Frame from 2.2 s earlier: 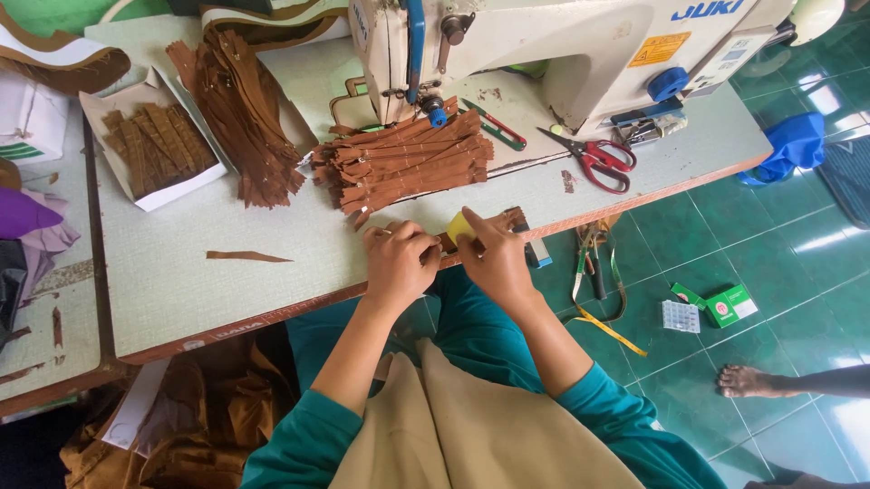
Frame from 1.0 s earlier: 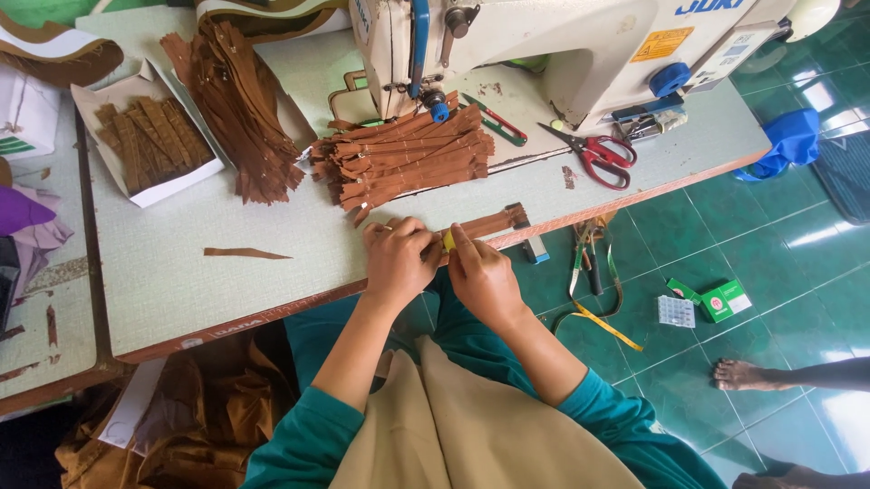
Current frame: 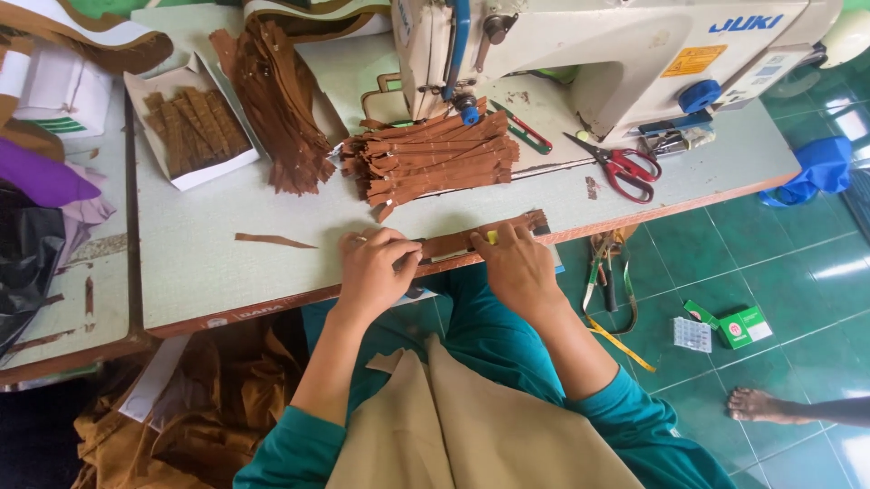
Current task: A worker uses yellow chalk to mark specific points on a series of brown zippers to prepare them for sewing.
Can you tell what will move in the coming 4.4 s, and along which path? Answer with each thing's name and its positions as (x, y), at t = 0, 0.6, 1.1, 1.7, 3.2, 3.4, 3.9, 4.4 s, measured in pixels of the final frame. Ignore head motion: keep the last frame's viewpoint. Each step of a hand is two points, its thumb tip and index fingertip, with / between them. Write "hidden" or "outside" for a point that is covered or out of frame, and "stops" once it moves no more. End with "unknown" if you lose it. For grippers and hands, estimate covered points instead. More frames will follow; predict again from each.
yellow tailor's chalk: (492, 236) (472, 231) (437, 237) (446, 240) (539, 187) (547, 181) (576, 180) (586, 185)
single brown zipper: (461, 242) (460, 240) (466, 236) (465, 237) (466, 233) (467, 235) (475, 235) (482, 233)
left hand: (416, 254)/(419, 250) (426, 250)/(426, 248) (430, 249)/(426, 249) (429, 247)/(427, 248) (420, 243)/(411, 245) (426, 244)/(414, 246) (434, 243)/(435, 237) (488, 229)/(489, 223)
right hand: (496, 254)/(474, 238) (477, 239)/(470, 215) (442, 241)/(445, 234) (451, 244)/(456, 237) (537, 213)/(538, 204) (533, 210)/(539, 194) (545, 213)/(569, 190) (565, 208)/(582, 187)

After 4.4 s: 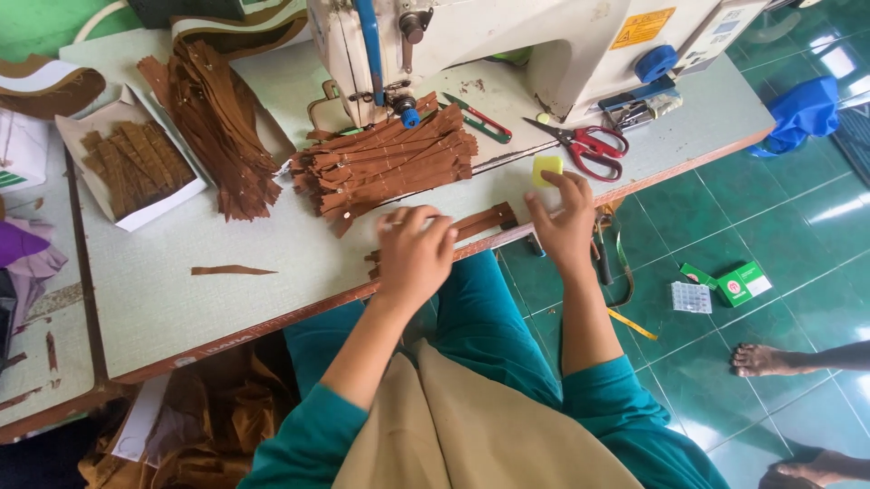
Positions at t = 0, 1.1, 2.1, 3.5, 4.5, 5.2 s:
yellow tailor's chalk: (546, 171) (500, 204) (518, 211) (453, 224) (452, 236) (506, 215)
left hand: (450, 230)/(450, 223) (492, 220)/(490, 216) (492, 220)/(491, 217) (443, 238)/(441, 236) stops
right hand: (528, 197)/(543, 174) (506, 205)/(501, 196) (529, 212)/(515, 193) (460, 222)/(456, 204) (459, 237)/(454, 220) (512, 220)/(500, 195)

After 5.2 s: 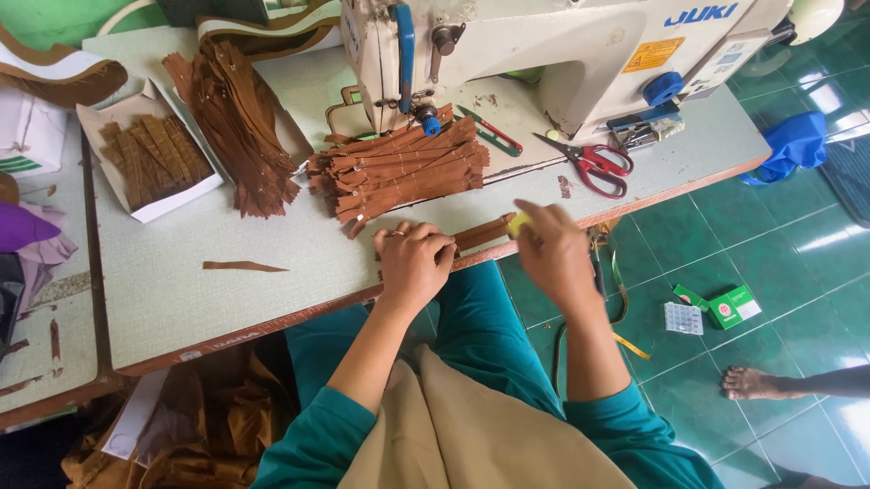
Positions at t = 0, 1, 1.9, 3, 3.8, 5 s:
yellow tailor's chalk: (518, 224) hidden (442, 233) (444, 251) (465, 233) (411, 250)
left hand: (452, 245)/(451, 242) (434, 252)/(436, 250) (437, 246)/(433, 251) (437, 249)/(431, 251) (431, 248)/(433, 237) (397, 261)/(396, 260)
right hand: (523, 230)/(512, 205) (543, 235)/(517, 227) (446, 232)/(441, 222) (449, 249)/(444, 240) (474, 231)/(473, 212) (416, 243)/(409, 232)

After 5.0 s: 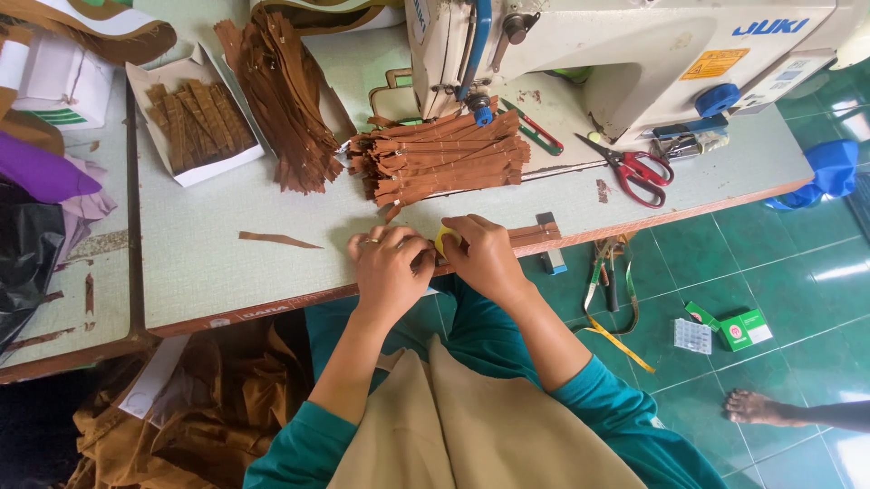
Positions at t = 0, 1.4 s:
yellow tailor's chalk: (444, 240) (530, 213)
right hand: (450, 234)/(444, 222) (539, 215)/(526, 208)

